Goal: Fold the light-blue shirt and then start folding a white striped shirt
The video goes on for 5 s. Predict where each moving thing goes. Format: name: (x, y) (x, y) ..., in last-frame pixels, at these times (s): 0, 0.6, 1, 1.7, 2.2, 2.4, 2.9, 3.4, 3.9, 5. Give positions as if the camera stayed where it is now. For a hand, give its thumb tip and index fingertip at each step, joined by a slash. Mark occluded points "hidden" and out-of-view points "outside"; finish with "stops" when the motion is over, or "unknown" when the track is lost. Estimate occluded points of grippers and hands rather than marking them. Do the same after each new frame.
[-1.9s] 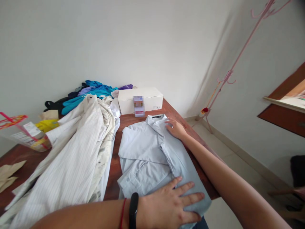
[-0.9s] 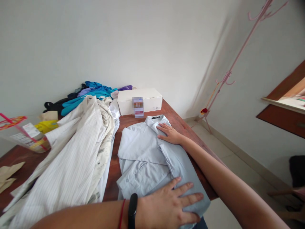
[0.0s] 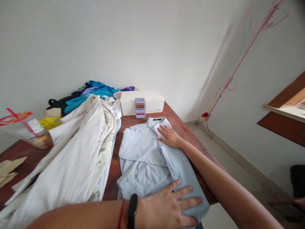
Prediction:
light-blue shirt: (155, 163) (155, 164) (153, 165) (150, 167) (152, 165) (152, 166) (151, 166) (148, 170) (153, 171) (155, 177)
right hand: (157, 138)/(157, 128) (157, 137)/(157, 128) (160, 135)/(159, 129) (187, 196)/(177, 172) (154, 147)/(157, 135) (150, 138)/(153, 127) (148, 149)/(150, 137) (165, 200)/(156, 179) (184, 195)/(179, 175) (170, 135)/(164, 135)

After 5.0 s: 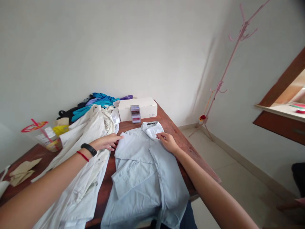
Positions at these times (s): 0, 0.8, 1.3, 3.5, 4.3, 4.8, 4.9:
light-blue shirt: (145, 173) (145, 174) (148, 175) (167, 166) stops
left hand: (124, 134)/(121, 139) (128, 137)/(125, 139) (137, 136)/(137, 135) unknown
right hand: (159, 136)/(155, 136) (158, 138)/(155, 141) (157, 138)/(157, 143) (160, 129)/(160, 132) (165, 136)/(164, 131) stops

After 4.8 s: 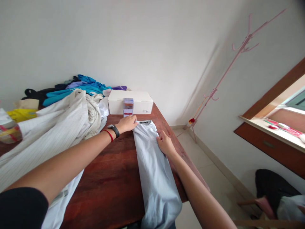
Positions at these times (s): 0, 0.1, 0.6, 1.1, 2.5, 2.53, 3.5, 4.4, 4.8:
light-blue shirt: (156, 170) (157, 170) (156, 170) (155, 172) (119, 167) (119, 167) (134, 149) (117, 151) (118, 151)
left hand: (139, 124)/(138, 124) (144, 125)/(143, 124) (152, 128)/(149, 126) (149, 125)/(148, 125) (99, 102)/(98, 99) (99, 103)/(98, 99) unknown
right hand: (158, 138)/(157, 133) (158, 138)/(156, 133) (159, 137)/(156, 132) (154, 139)/(156, 131) (158, 200)/(161, 202) (158, 202)/(161, 204) (182, 142)/(183, 144) (181, 150)/(183, 145) (184, 148)/(182, 146)

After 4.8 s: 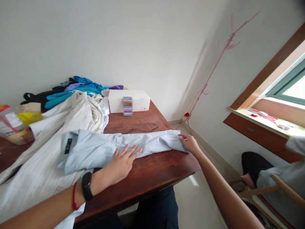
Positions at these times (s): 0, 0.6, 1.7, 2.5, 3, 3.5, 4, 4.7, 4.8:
light-blue shirt: (123, 144) (121, 146) (123, 143) (123, 145) (124, 146) (126, 148) (127, 149) (140, 148) (150, 147)
left hand: (129, 160)/(142, 150) (154, 151)/(155, 151) (157, 148)/(159, 143) (152, 145)/(156, 137) (154, 153)/(155, 145) (143, 142)/(144, 135) (139, 138)/(139, 134) (146, 139)/(145, 133) (152, 138)/(150, 133)
right hand: (180, 137)/(178, 136) (177, 142)/(181, 145) (179, 136)/(180, 135) (172, 131)/(171, 130) (153, 137)/(152, 133) (166, 138)/(167, 132) unknown

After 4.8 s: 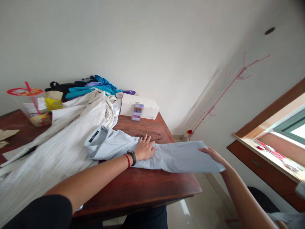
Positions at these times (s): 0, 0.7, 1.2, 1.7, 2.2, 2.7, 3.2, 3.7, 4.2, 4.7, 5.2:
light-blue shirt: (152, 156) (148, 153) (144, 152) (143, 150) (152, 153) (133, 151) (132, 153) (141, 156) (143, 177) (143, 178) (143, 181)
left hand: (156, 147)/(155, 142) (153, 121)/(158, 128) (157, 140)/(153, 136) (168, 153)/(166, 143) (158, 163)/(157, 152) (147, 170)/(154, 164) (148, 206)/(151, 188) (131, 148)/(134, 139) (129, 157)/(122, 145) (137, 165)/(137, 153) (132, 164)/(132, 154)
right hand: (198, 148)/(197, 149) (171, 138)/(170, 138) (162, 142)/(162, 146) (174, 150)/(175, 149) (182, 148)/(180, 150) (131, 136)/(135, 136) (127, 137)/(130, 133) (147, 142)/(149, 146) (157, 170)/(156, 172) (157, 166)/(158, 172) (157, 173)/(163, 174)

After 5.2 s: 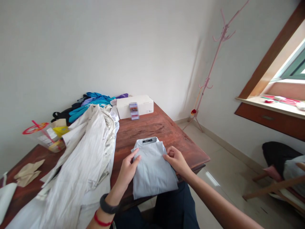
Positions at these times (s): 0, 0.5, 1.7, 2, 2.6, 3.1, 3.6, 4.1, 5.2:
light-blue shirt: (153, 167) (152, 169) (153, 170) (153, 170) (145, 144) (144, 139) stops
left hand: (140, 157)/(139, 149) (147, 161)/(147, 148) (144, 154)/(144, 146) (142, 149)/(139, 140) (136, 130)/(134, 125) (143, 142)/(142, 133) (142, 140)/(139, 133) stops
right hand: (163, 157)/(168, 157) (151, 161)/(144, 149) (150, 156)/(148, 145) (157, 145)/(157, 137) (151, 128)/(150, 126) (141, 137)/(140, 130) (142, 136)/(143, 129) unknown

